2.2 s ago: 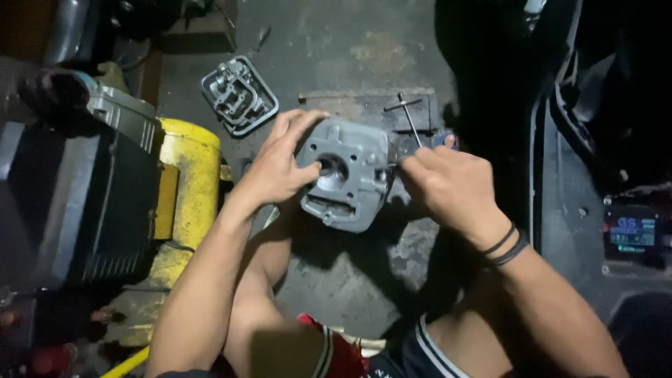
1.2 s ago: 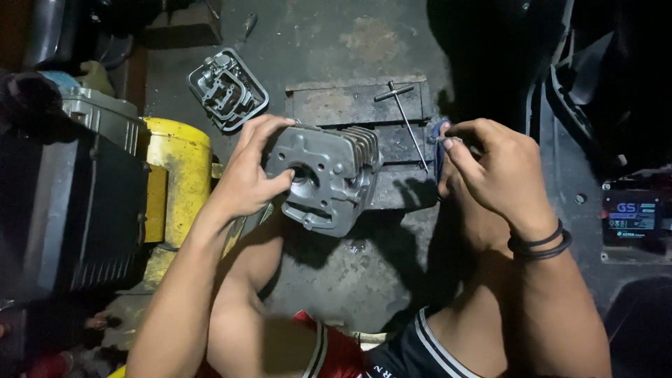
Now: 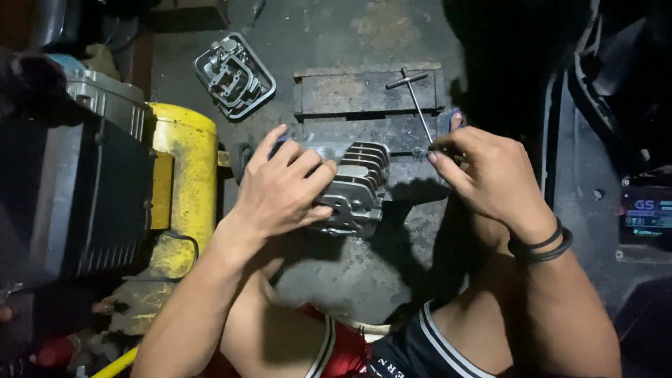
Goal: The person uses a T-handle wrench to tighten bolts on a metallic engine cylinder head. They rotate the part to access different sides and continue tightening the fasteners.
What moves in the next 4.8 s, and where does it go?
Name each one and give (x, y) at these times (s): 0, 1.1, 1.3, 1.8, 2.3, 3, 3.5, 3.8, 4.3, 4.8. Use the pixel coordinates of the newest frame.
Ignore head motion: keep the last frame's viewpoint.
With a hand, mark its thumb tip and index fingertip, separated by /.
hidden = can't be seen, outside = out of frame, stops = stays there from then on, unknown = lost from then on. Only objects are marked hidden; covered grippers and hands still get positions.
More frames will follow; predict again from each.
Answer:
finned metal cylinder head: (331, 184) (329, 146) stops
small combination spanner: (430, 152) (382, 161) (380, 164) (389, 153) (383, 159) (390, 164) (384, 164) (390, 162) (386, 174) (390, 156)
left hand: (344, 211)/(330, 164) (332, 172)/(319, 154) (332, 171)/(320, 152) (320, 180)/(321, 152) (333, 172)/(322, 152) (324, 179)/(323, 151) (332, 173)/(322, 150) (330, 178)/(324, 151) stops
right hand: (436, 161)/(439, 151) (381, 173)/(392, 171) (373, 184)/(383, 179) (387, 167)/(393, 170) (385, 169)/(392, 170) (392, 174)/(393, 167) (384, 177)/(383, 169) (389, 171)/(395, 165) (380, 179)/(391, 176) (393, 168)/(394, 166)

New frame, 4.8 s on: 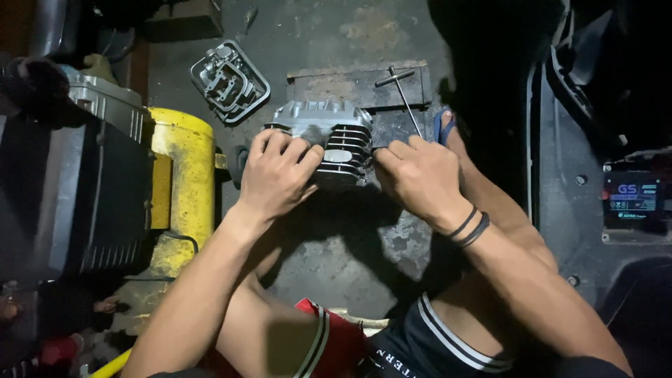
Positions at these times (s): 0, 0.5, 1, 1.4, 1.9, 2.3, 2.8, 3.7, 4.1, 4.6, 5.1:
small combination spanner: (378, 151) (375, 169) (378, 156) (376, 166) (378, 153) (375, 165) (375, 155) (372, 167) (370, 171) (372, 171) (375, 164)
right hand: (381, 163)/(382, 161) (376, 167)/(384, 174) (381, 162)/(385, 165) (375, 171)/(385, 173) (382, 164)/(385, 167) (378, 170)/(385, 172) (378, 166)/(384, 163) (374, 168)/(378, 170) (370, 178)/(379, 173) (376, 170)/(382, 174) (381, 162)/(381, 168)

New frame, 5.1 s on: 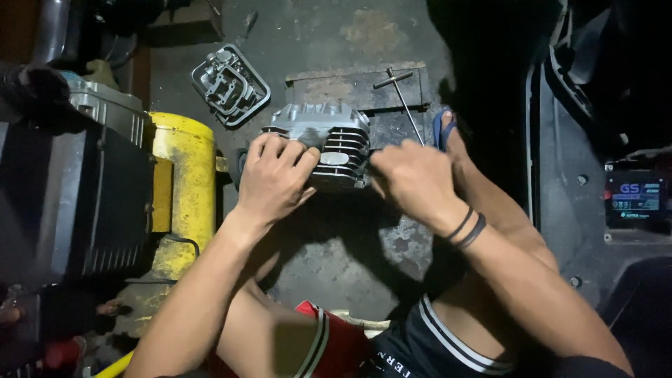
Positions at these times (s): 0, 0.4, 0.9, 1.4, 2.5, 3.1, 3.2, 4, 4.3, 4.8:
T-handle wrench: (406, 107) (406, 107) (406, 107) (406, 107) (413, 107) (428, 134) (430, 144) (439, 168) stops
small combination spanner: (374, 166) (368, 176) (366, 177) (388, 151) (389, 137) stops
right hand: (381, 164)/(381, 170) (366, 182)/(375, 178) (367, 177)/(372, 180) (398, 162)/(404, 153) (419, 117)/(438, 111) (416, 137)/(406, 129) (410, 153)/(400, 154) (391, 174)/(388, 175) stops

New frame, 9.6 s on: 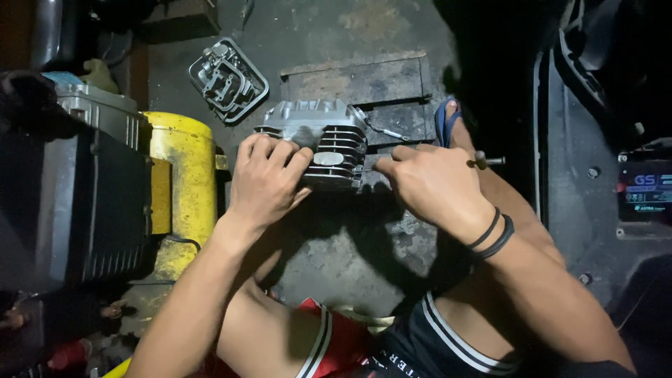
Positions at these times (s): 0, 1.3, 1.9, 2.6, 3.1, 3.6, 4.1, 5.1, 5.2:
T-handle wrench: (439, 165) (438, 166) (438, 168) (439, 168) (444, 139) (397, 92) (394, 101) stops
small combination spanner: (388, 132) (388, 132) (388, 132) (388, 132) (388, 132) (388, 132) (378, 127) (369, 167) (370, 166)
right hand: (391, 169)/(387, 168) (390, 168)/(386, 173) (397, 171)/(383, 168) (390, 168)/(385, 171) (427, 146)/(425, 139) (394, 89)/(379, 77) (380, 128)/(387, 114) (376, 174)/(373, 160) (374, 171)/(375, 161)

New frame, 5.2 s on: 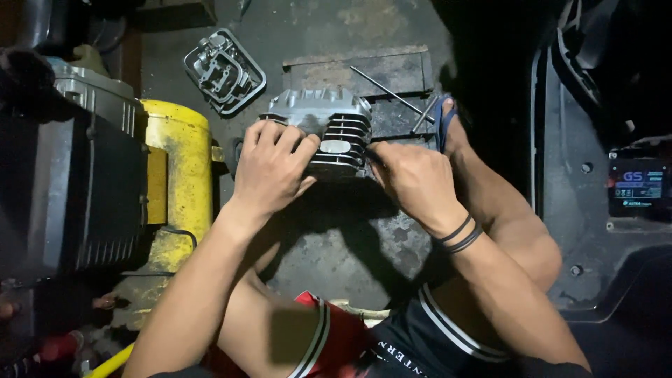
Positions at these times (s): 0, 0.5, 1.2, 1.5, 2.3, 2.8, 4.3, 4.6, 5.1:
right hand: (373, 164)/(374, 154) (370, 164)/(372, 158) (372, 164)/(371, 159) (373, 162)/(380, 163) (383, 158)/(383, 166) (381, 154)/(383, 170) (373, 164)/(380, 166) (384, 154)/(385, 157) (376, 159)/(373, 152)

